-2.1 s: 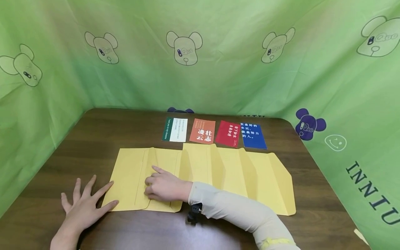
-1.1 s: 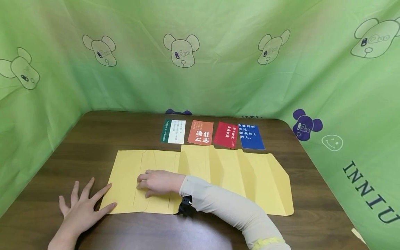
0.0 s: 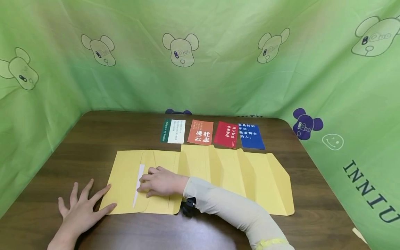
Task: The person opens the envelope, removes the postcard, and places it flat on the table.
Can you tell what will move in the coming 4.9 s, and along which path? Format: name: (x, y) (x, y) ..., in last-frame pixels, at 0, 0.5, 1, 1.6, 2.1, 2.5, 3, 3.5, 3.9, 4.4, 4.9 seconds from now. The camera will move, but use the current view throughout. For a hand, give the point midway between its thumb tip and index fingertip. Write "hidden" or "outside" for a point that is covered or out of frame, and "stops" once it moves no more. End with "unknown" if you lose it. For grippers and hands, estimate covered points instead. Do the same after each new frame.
white "TIME WILL TELL" postcard: (138, 185) (139, 185) (139, 184) (139, 185) (139, 185) (139, 184) (139, 183) (139, 184) (140, 184) (143, 183) (150, 182)
right hand: (153, 194) (156, 195) (155, 192) (151, 182) (158, 178) (155, 174) (153, 173) (154, 170) (155, 169) (161, 168) (171, 166)

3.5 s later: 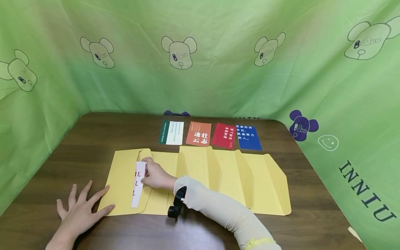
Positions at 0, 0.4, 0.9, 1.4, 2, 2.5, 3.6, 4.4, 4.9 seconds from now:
white "TIME WILL TELL" postcard: (138, 185) (138, 185) (141, 184) (148, 183) (155, 178) (151, 170) (141, 143) (142, 131) (144, 130)
right hand: (153, 171) (153, 170) (160, 169) (169, 167) (174, 163) (173, 155) (158, 142) (165, 133) (163, 137)

